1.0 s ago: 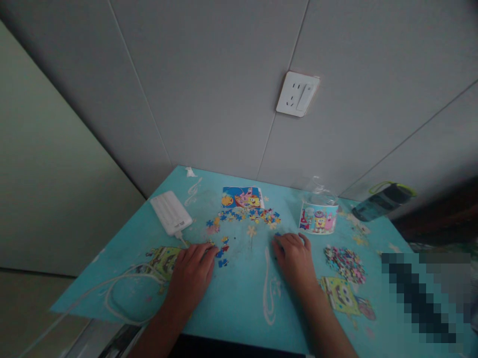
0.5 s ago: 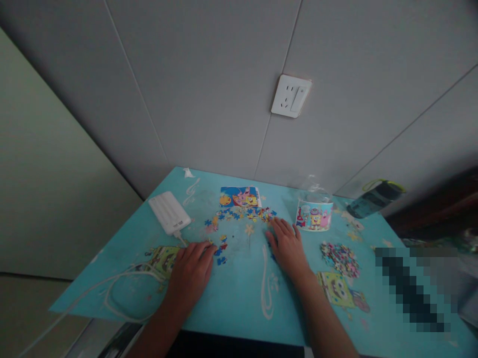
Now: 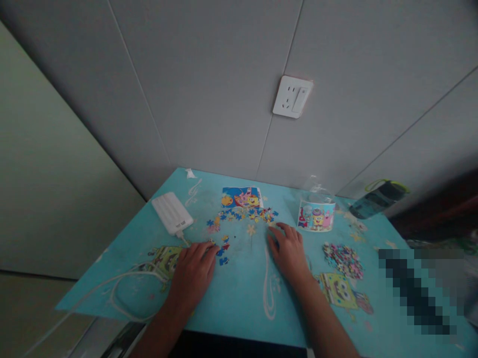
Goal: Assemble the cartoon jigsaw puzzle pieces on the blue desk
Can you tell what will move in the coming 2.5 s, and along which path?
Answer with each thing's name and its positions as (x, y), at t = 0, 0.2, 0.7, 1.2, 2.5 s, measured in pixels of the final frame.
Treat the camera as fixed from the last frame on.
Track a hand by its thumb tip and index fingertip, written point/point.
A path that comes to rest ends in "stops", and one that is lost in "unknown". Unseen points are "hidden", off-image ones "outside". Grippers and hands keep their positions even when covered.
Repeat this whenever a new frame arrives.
right hand: (272, 237)/(270, 227) (269, 234)/(267, 220) (241, 259)/(232, 249) (264, 237)/(260, 226) (280, 238)/(271, 230)

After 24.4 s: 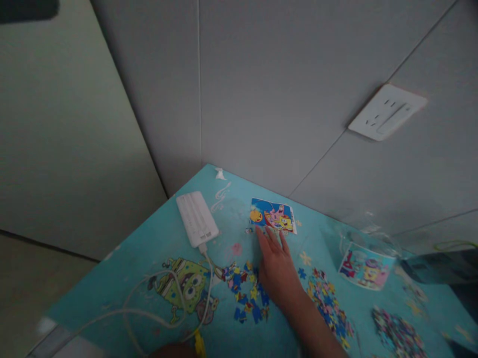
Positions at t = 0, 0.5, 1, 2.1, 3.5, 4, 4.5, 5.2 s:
pile of multicolored puzzle pieces: (329, 306) (334, 303) (331, 303) (327, 280) (312, 239) (315, 238) (317, 236) (322, 237)
pile of blue and yellow puzzle pieces: (245, 290) (245, 290) (245, 290) (261, 279) (273, 287) (277, 282) (276, 280) (280, 295)
right hand: (257, 258)/(257, 240) (305, 308)/(304, 283) (311, 321)/(312, 302) (300, 278)/(307, 257) (295, 233)/(308, 223) (299, 235)/(306, 222) (295, 243)/(293, 229) (313, 249)/(308, 238)

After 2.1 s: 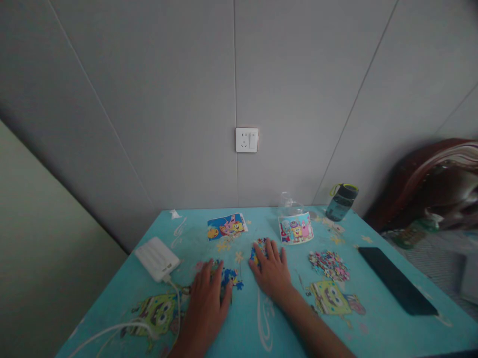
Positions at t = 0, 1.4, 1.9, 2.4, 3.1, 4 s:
pile of multicolored puzzle pieces: (263, 252) (258, 230) (257, 228) (257, 226) (258, 225) (264, 227)
pile of blue and yellow puzzle pieces: (223, 278) (232, 279) (231, 273) (232, 272) (236, 281) (243, 286)
left hand: (228, 285)/(224, 264) (243, 284)/(241, 260) (245, 278)/(245, 254) (244, 279)/(243, 254) (251, 296)/(256, 270) (231, 289)/(238, 272)
right hand: (254, 262)/(257, 244) (249, 232)/(258, 220) (251, 232)/(255, 220) (249, 239)/(246, 230) (258, 237)/(256, 231) (261, 264)/(255, 262)

